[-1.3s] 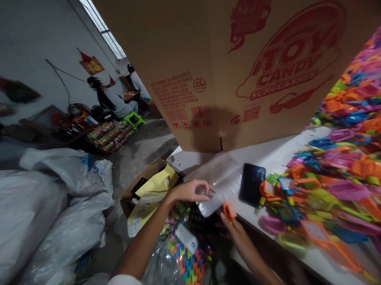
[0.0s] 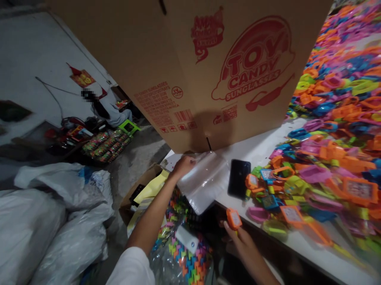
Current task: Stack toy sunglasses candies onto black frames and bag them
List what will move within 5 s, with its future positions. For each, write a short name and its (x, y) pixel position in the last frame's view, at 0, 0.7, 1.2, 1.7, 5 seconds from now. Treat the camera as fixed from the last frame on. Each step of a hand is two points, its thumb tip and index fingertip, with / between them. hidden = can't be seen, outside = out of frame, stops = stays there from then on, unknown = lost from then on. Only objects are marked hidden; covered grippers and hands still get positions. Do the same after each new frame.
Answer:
orange toy candy piece: (234, 219) (236, 220) (237, 220) (238, 223) (218, 202)
stack of clear plastic bags: (204, 181) (203, 180) (203, 178) (203, 179) (202, 198)
left hand: (196, 163)/(194, 167) (181, 154)/(176, 164) (181, 158)/(181, 157) (185, 163)/(184, 155) (168, 154)/(169, 152)
right hand: (224, 223)/(219, 225) (227, 224)/(225, 233) (228, 226)/(225, 233) (228, 229)/(225, 236) (207, 203)/(206, 202)

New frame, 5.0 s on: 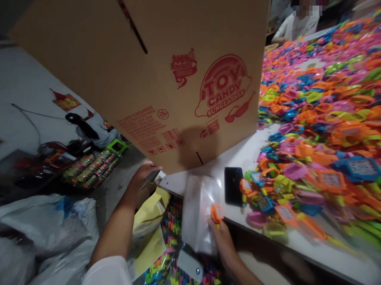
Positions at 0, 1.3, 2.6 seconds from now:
orange toy candy piece: (217, 213) (217, 213) (281, 284)
stack of clear plastic bags: (201, 212) (199, 214) (202, 184)
left hand: (162, 169)/(162, 167) (194, 209)/(194, 211) (195, 178)/(193, 179)
right hand: (207, 216)/(205, 216) (207, 216)/(206, 219) outside/(270, 284)

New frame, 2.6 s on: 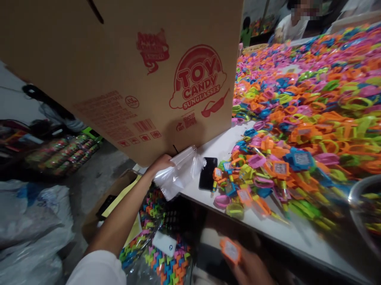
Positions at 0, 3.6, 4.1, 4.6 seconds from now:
orange toy candy piece: (230, 250) hidden hidden outside
stack of clear plastic bags: (180, 173) (211, 160) stops
right hand: (226, 254)/(223, 251) outside outside outside

